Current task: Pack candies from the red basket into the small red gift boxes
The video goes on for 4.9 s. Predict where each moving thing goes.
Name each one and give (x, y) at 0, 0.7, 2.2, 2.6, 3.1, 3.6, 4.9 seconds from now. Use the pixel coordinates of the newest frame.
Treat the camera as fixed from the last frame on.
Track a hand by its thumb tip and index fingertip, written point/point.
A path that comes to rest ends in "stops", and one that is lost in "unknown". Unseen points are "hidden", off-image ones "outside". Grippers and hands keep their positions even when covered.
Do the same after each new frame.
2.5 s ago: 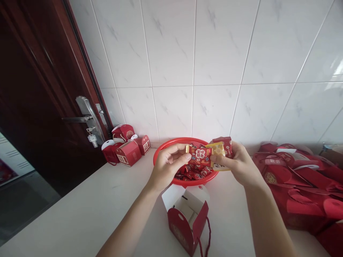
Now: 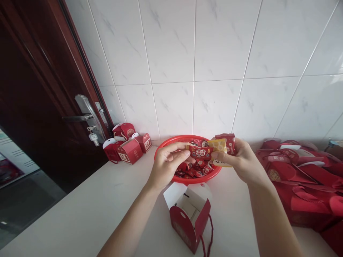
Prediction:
left hand: (192, 151)/(193, 149) (191, 156)/(192, 154) (198, 157)/(191, 140) (198, 156)/(191, 141) (201, 159)/(192, 141) (201, 159)/(191, 142) (204, 156)/(198, 168)
right hand: (210, 152)/(211, 148) (211, 145)/(209, 145) (210, 150)/(211, 146) (209, 151)/(211, 147) (208, 153)/(209, 147) stops

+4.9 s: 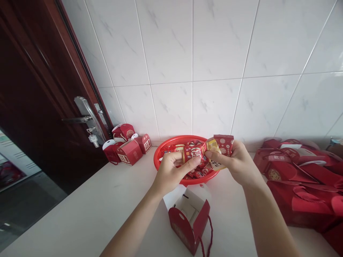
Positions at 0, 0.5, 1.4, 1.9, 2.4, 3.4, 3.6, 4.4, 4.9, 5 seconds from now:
red candy packet with gold ends: (195, 151) (195, 153) (196, 156) (196, 155) (196, 151) (195, 151) (195, 151) (185, 152) stops
dark red candy packet with white circle: hidden hidden hidden hidden hidden hidden hidden (205, 144) (194, 149) (194, 149)
bunch of yellow and red candy packets: (219, 151) (219, 150) (218, 152) (218, 152) (221, 149) (220, 150) (219, 150) (224, 146) (212, 150) (214, 150)
left hand: (202, 157)/(196, 169) (199, 156)/(196, 157) (195, 153)/(192, 151) (194, 152)/(192, 151) (202, 156)/(200, 162) (202, 156)/(197, 165) (200, 155)/(197, 162) (189, 156)/(187, 155) (197, 152)/(193, 145) (195, 150)/(192, 143)
right hand: (204, 154)/(207, 151) (204, 154)/(207, 153) (203, 157)/(205, 153) (204, 158)/(208, 155) (205, 154)/(209, 151) (204, 154)/(207, 150) (205, 155)/(207, 150) (211, 144)/(210, 146) (200, 150)/(198, 148) (200, 151)/(198, 148)

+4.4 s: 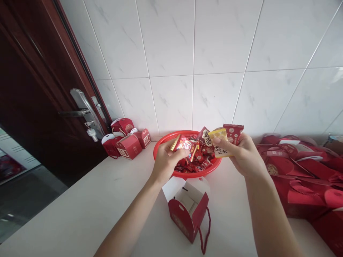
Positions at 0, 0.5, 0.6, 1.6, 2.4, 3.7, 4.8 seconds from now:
red candy packet with gold ends: (186, 146) (186, 144) (184, 144) (187, 147) (191, 148) (185, 146) (193, 145)
dark red candy packet with white circle: (206, 138) (195, 142) (195, 142) (201, 148) (204, 136) (202, 151) (212, 135)
bunch of yellow and red candy packets: (225, 139) (213, 143) (215, 143) (220, 139) (226, 136) (224, 144) (234, 139)
left hand: (189, 149)/(188, 149) (198, 145)/(193, 139) (196, 144)/(193, 137) (195, 144)/(198, 138) (200, 148)/(198, 136) (195, 149)/(193, 138) (197, 145)/(196, 136)
right hand: (212, 137)/(211, 139) (201, 143)/(199, 142) (201, 144)/(199, 141) (202, 147)/(206, 141) (209, 133)/(213, 134) (208, 151)/(211, 150) (217, 136)/(221, 135)

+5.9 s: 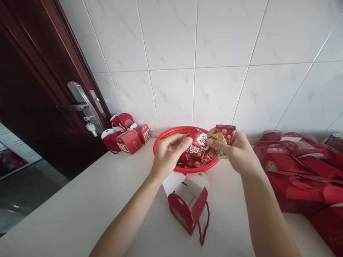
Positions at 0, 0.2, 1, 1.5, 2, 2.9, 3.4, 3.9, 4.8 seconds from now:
red candy packet with gold ends: (194, 148) (194, 149) (197, 150) (196, 150) (196, 153) (195, 152) (197, 155) stops
left hand: (192, 138)/(193, 140) (191, 137)/(193, 140) (190, 138)/(192, 142) (190, 137)/(190, 145) (191, 139)/(190, 148) (194, 139)/(191, 148) (194, 142)/(190, 154) (195, 142)/(190, 154) (196, 144)/(196, 148)

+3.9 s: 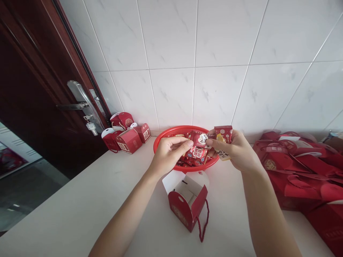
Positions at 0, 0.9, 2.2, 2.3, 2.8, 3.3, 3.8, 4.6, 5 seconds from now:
dark red candy packet with white circle: (202, 139) (203, 137) (207, 134) stops
bunch of yellow and red candy packets: (223, 141) (225, 140) (230, 139) stops
left hand: (195, 141)/(190, 153) (196, 143)/(196, 147) (194, 142)/(193, 149) (194, 142)/(194, 150) (193, 142)/(196, 145) (194, 143)/(196, 143) (194, 143)/(195, 143) stops
right hand: (205, 141)/(207, 139) (207, 140)/(210, 140) (211, 135)/(215, 135) stops

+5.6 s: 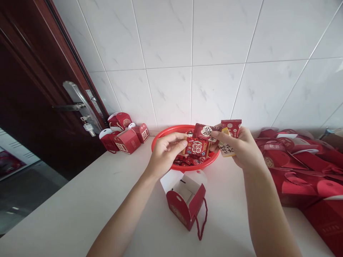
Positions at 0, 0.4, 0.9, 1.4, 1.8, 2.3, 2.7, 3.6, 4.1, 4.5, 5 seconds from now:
red candy packet with gold ends: (197, 147) (197, 147) (197, 148) (196, 149) (195, 149) (185, 176) (172, 183) (170, 181) (179, 178) (186, 191) (188, 199)
dark red candy packet with white circle: (205, 132) (205, 132) (205, 133) (204, 134) (204, 133) (202, 138) (192, 173) (184, 197) (184, 197) hidden hidden
bunch of yellow and red candy packets: (229, 136) (228, 137) (228, 136) (227, 137) (228, 137) (225, 138) (205, 158) (189, 172) (197, 155) (201, 150) (201, 150)
left hand: (190, 141)/(191, 139) (190, 141)/(192, 139) (190, 142)/(189, 136) (191, 143)/(191, 138) (190, 145)/(190, 139) (184, 166)/(192, 165) (175, 174)/(184, 178) (174, 170)/(181, 174) (178, 168)/(188, 171) (185, 181)/(194, 188) (193, 175)/(200, 181)
right hand: (209, 132)/(213, 136) (209, 132)/(213, 136) (208, 132)/(213, 137) (208, 134)/(213, 139) (208, 133)/(213, 136) (206, 137)/(211, 139) (195, 170)/(196, 168) (191, 185)/(193, 178) (190, 165)/(190, 165) (192, 158)/(195, 159) (187, 154)/(200, 159)

